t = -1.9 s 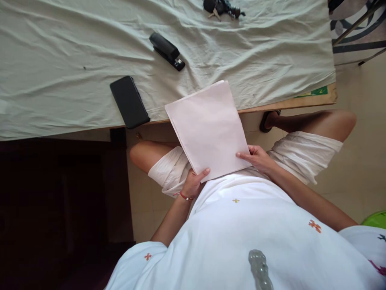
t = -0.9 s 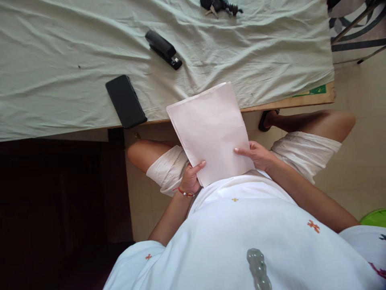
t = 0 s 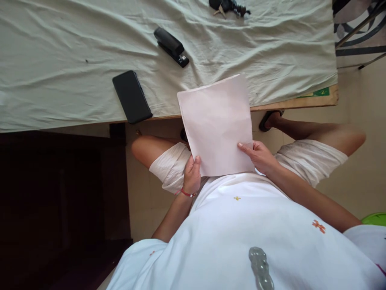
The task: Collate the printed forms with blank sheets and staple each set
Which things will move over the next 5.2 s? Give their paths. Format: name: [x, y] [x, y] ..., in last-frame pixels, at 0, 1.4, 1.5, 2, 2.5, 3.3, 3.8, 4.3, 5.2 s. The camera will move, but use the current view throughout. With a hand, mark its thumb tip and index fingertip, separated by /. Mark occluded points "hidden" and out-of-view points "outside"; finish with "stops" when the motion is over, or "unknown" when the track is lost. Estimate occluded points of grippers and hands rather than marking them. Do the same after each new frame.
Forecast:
stack of printed forms: [218, 127] [216, 135] [217, 137] [211, 141] [212, 138] [219, 136] [221, 133] [225, 141] [224, 145]
left hand: [199, 155]/[201, 149] [205, 167]/[200, 156] [206, 169]/[201, 158] [198, 156]/[197, 150] [201, 152]/[200, 148] [196, 139]/[198, 134] [206, 132]/[204, 129] [207, 131]/[207, 131] [206, 132]/[207, 132]
right hand: [238, 143]/[235, 146] [243, 161]/[237, 150] [241, 164]/[235, 156] [238, 164]/[232, 159] [238, 152]/[232, 157] [237, 130]/[234, 131] [232, 121]/[231, 121] [211, 99]/[207, 100] [190, 99]/[189, 100]

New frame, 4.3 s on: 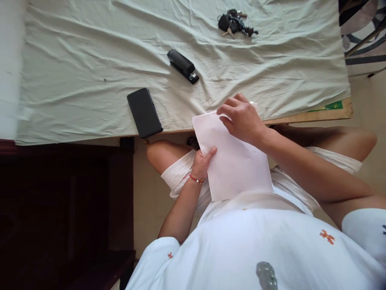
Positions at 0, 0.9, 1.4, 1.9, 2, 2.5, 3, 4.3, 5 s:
stack of printed forms: [235, 157] [235, 160] [234, 161] [235, 161] [235, 161] [234, 163] [235, 153] [244, 155] [245, 154]
left hand: [217, 147]/[216, 145] [216, 149]/[216, 147] [218, 153]/[217, 150] [219, 152]/[218, 150] [219, 153]/[219, 150] [215, 149]/[217, 149] [216, 149]/[218, 149] [232, 152]/[227, 149] [228, 146]/[225, 142]
right hand: [221, 116]/[217, 116] [200, 115]/[199, 115] [207, 115]/[207, 115] [208, 113]/[207, 114] [207, 114]/[207, 114] [208, 117]/[207, 117] [267, 116]/[266, 114] [263, 124]/[256, 132] [257, 134]/[252, 137]

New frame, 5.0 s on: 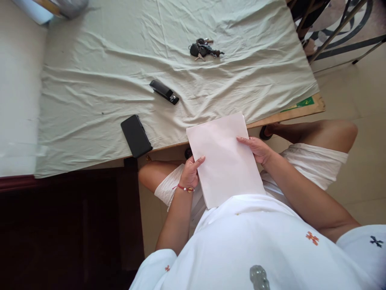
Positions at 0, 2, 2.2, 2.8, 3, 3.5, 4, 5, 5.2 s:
black stapler: [164, 92] [164, 92] [164, 92] [164, 92] [164, 92] [164, 92] [164, 92] [178, 87] [183, 87]
stack of printed forms: [226, 160] [190, 66] [175, 53] [235, 155] [237, 158] [237, 158] [232, 140] [229, 135] [231, 136]
right hand: [235, 140]/[232, 143] [216, 90]/[212, 93] [214, 91]/[213, 86] [244, 132]/[244, 135] [247, 136]/[247, 138] [247, 135]/[246, 139] [237, 113]/[238, 118] [229, 104]/[230, 107] [227, 103]/[228, 107]

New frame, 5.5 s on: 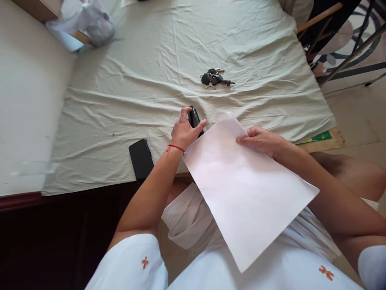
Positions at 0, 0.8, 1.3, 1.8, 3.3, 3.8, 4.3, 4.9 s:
black stapler: [195, 119] [194, 119] [194, 119] [194, 119] [193, 116] [181, 114] [176, 116] [176, 116]
stack of printed forms: [244, 185] [238, 170] [231, 160] [240, 166] [254, 171] [243, 154] [236, 126] [233, 130]
left hand: [204, 121]/[193, 111] [194, 137]/[196, 137] [193, 142]/[188, 145] [192, 134]/[191, 138] [196, 127]/[195, 117] [187, 108]/[180, 104] [192, 100]/[200, 107] [206, 119]/[205, 117]
right hand: [235, 142]/[235, 146] [236, 140]/[237, 143] [235, 141]/[236, 143] [241, 138]/[241, 138] [254, 141]/[254, 146] [248, 129]/[250, 134] [245, 108]/[249, 110] [241, 105]/[243, 101]

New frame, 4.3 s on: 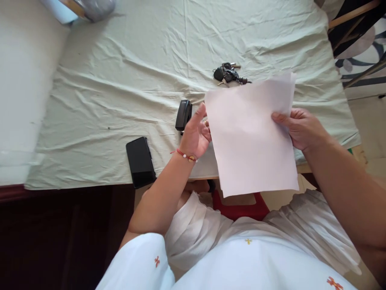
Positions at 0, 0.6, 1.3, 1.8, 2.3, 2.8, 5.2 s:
stack of printed forms: [253, 135] [250, 140] [245, 132] [240, 132] [237, 143] [220, 147] [221, 159]
blank white sheet: hidden hidden [246, 127] [242, 128] [243, 142] [261, 125] [260, 139]
left hand: [207, 102]/[214, 109] [220, 124]/[218, 121] [223, 118]/[221, 116] [218, 118]/[214, 114] [209, 125]/[208, 119] [221, 126]/[214, 118] [220, 133]/[205, 132]
right hand: [268, 116]/[271, 118] [262, 111]/[263, 107] [265, 104]/[264, 101] [264, 105]/[260, 105] [259, 113]/[258, 111] [284, 96]/[288, 90] [278, 108]/[280, 110]

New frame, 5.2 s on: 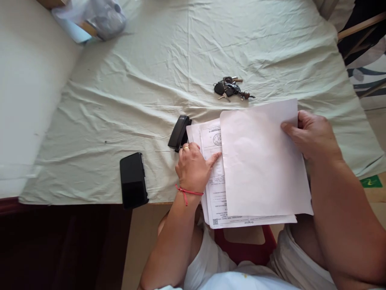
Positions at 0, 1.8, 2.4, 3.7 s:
blank white sheet: [264, 160] hidden [260, 159] [248, 150]
left hand: [219, 152]/[203, 151] [228, 161]/[208, 139] [212, 152]/[208, 150] [214, 142]/[204, 138]

